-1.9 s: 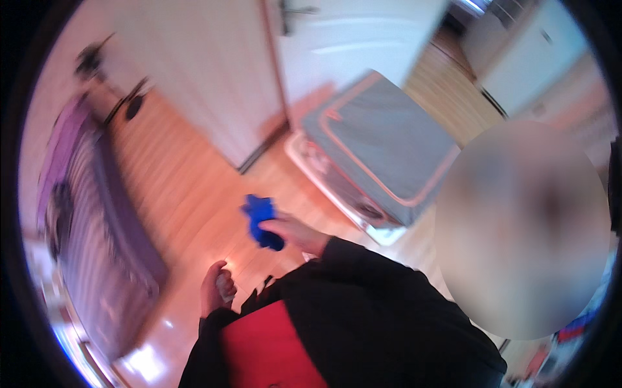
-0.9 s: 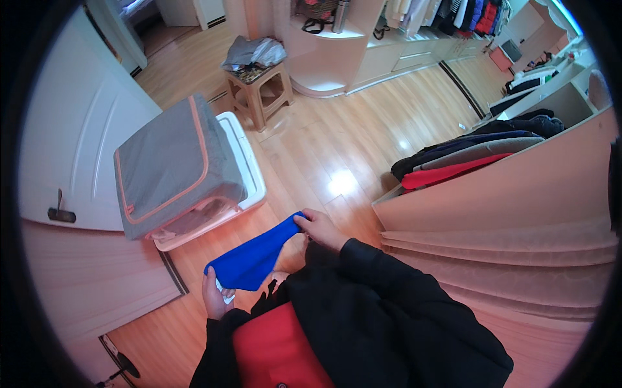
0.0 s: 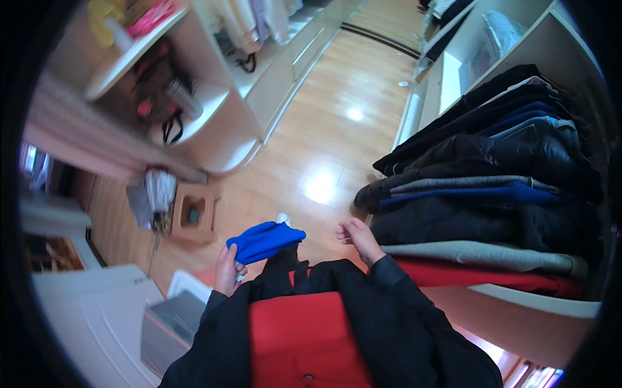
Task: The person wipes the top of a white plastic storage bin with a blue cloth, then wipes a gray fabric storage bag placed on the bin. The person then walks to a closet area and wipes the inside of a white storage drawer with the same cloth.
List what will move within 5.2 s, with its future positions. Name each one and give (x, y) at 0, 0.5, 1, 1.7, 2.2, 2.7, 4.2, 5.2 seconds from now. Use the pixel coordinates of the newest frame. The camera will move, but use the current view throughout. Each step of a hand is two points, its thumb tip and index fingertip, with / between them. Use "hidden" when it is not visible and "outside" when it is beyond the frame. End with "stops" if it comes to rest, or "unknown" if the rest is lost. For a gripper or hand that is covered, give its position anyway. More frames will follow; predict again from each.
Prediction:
blue cleaning cloth: (264, 242) (293, 135) (353, 74) (369, 58) (382, 60) (375, 76) (384, 64) (384, 42)
white paper tag with black print: (403, 83) (403, 83) (403, 83) (403, 83) (403, 83) (403, 83) (392, 62) (394, 33)
left hand: (232, 243)/(238, 242) (288, 131)/(292, 136) (342, 68)/(345, 73) (363, 57)/(362, 62) (382, 60)/(382, 62) (377, 74)/(377, 76) (386, 61)/(387, 64) (390, 44)/(393, 46)
right hand: (345, 223)/(339, 227) (380, 206)/(374, 206) (401, 123)/(396, 125) (406, 84)/(403, 87) (395, 80)/(394, 82) (405, 97)/(406, 102) (392, 68)/(394, 69) (394, 42)/(391, 44)

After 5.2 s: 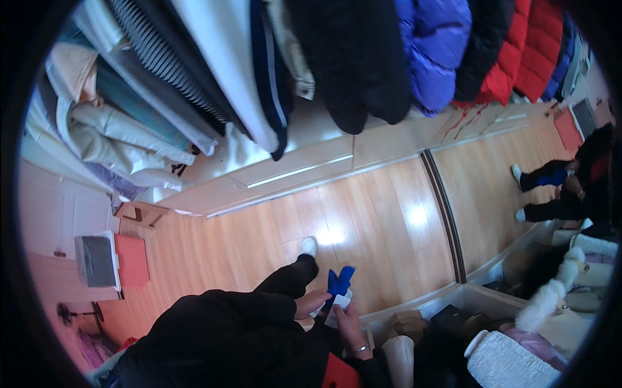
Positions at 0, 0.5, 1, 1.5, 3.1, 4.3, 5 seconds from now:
blue cleaning cloth: (339, 282) (302, 247) (274, 208) (291, 192) hidden (374, 45) (415, 38)
white paper tag with black print: (342, 301) (299, 256) (263, 246) (255, 243) hidden (392, 206) (440, 217)
left hand: (334, 296)/(340, 300) (313, 257)/(314, 256) (272, 218)/(277, 217) (293, 207)/(294, 205) (392, 237)/(399, 235) (395, 212)/(402, 209) (433, 222)/(439, 225)
right hand: (335, 305)/(336, 298) (307, 268)/(312, 260) (268, 236)/(268, 213) (311, 208)/(297, 190) (288, 65)/(285, 58) (376, 47)/(370, 39) (421, 44)/(420, 34)

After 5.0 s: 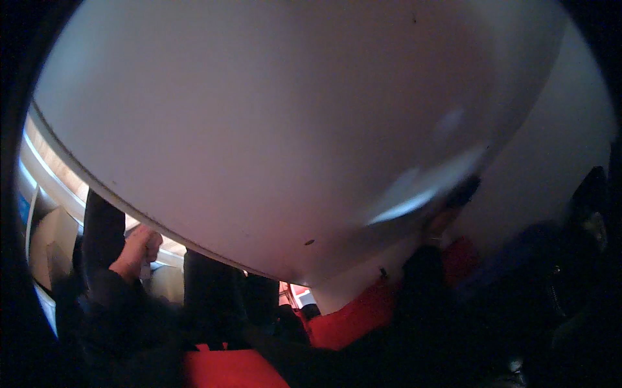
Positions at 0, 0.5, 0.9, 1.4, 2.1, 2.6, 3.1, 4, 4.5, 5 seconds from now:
blue cleaning cloth: (463, 192) (369, 255) (308, 235) (373, 217) (491, 29) hidden hidden hidden hidden hidden
white paper tag with black print: (146, 271) (128, 273) (132, 273) (131, 271) (86, 240) hidden hidden hidden hidden hidden
left hand: (150, 223)/(150, 234) (136, 232)/(146, 238) (135, 233)/(146, 238) (128, 230)/(140, 233) (78, 184)/(92, 185) unknown
right hand: (452, 199)/(464, 200) (371, 250)/(390, 247) (279, 252)/(319, 241) (365, 206)/(387, 187) outside unknown

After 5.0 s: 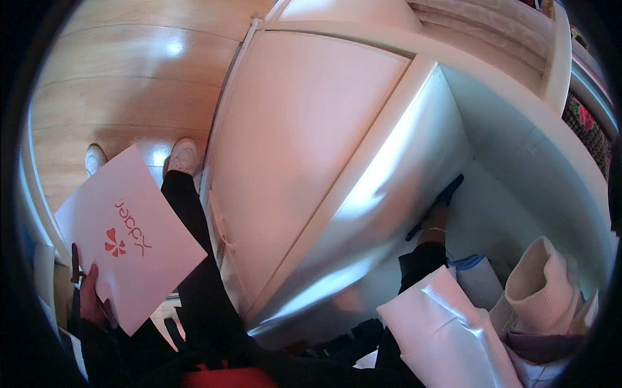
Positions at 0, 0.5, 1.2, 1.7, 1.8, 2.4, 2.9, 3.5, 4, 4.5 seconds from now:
blue cleaning cloth: (442, 199) (466, 172) (374, 116) (422, 189) (422, 191) (461, 161) (399, 126) (432, 152) (394, 114) (302, 290)
white paper shopping bag with brown ribbon handles: (131, 238) (136, 223) (133, 222) (134, 222) (134, 223) (133, 225) (134, 224) (136, 224) (136, 224) (139, 229)
left hand: (91, 260)/(104, 251) (93, 253)/(112, 243) (97, 252)/(105, 236) (102, 252)/(105, 236) (102, 253)/(104, 238) (99, 255)/(104, 240) (100, 254)/(107, 237) (102, 253)/(107, 238) (100, 253)/(106, 236) (98, 253)/(109, 244)
right hand: (467, 191)/(463, 183) (470, 165)/(463, 158) (400, 124)/(417, 93) (442, 210)/(449, 204) (429, 200)/(437, 195) (466, 158)/(461, 154) (402, 124)/(411, 114) (421, 144)/(442, 146) (375, 117)/(405, 92) (302, 286)/(309, 281)

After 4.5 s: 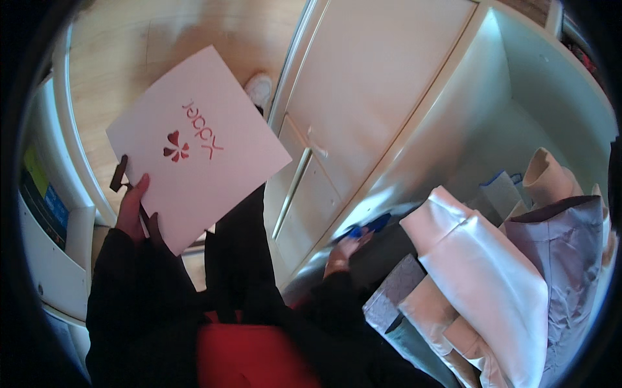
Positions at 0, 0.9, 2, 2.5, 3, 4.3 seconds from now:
blue cleaning cloth: (364, 228) (404, 221) (506, 129) (521, 132) (479, 53) (394, 118)
white paper shopping bag with brown ribbon handles: (197, 148) (198, 147) (195, 148) (195, 146) (190, 152) (176, 163)
left hand: (144, 176)/(158, 173) (138, 183)/(151, 182) (144, 189)/(156, 179) (145, 189)/(159, 182) (145, 184)/(160, 177) (141, 191)/(140, 182)
right hand: (366, 222)/(372, 219) (470, 162)/(478, 158) (508, 133)/(509, 133) (521, 130)/(515, 132) (476, 46)/(485, 58) (366, 131)/(398, 119)

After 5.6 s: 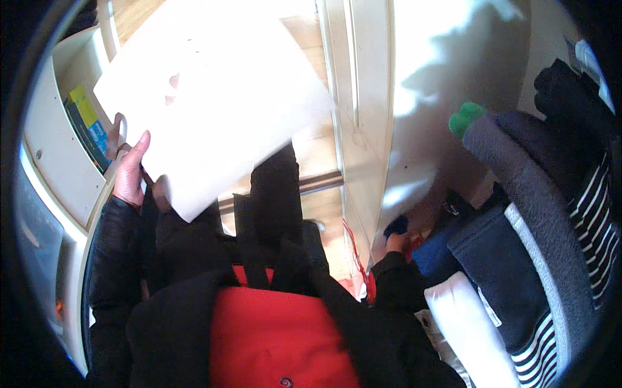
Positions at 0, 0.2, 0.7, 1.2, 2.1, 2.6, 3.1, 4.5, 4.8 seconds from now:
blue cleaning cloth: (396, 227) (387, 222) (398, 200) (408, 125) (366, 65) (406, 37) hidden hidden hidden
white paper tag with black print: hidden hidden hidden hidden (174, 121) (147, 23) hidden hidden hidden
white paper shopping bag with brown ribbon handles: (212, 102) (290, 89) (446, 125) (467, 95) (467, 95) hidden hidden hidden hidden
left hand: (150, 130)/(142, 119) (231, 119)/(227, 110) (404, 116)/(401, 110) (265, 104)/(269, 106) (169, 85)/(175, 79) outside unknown
right hand: (388, 222)/(394, 225) (371, 222)/(377, 223) (401, 186)/(404, 188) (419, 123)/(413, 124) (380, 60)/(372, 58) (398, 31)/(395, 35) unknown

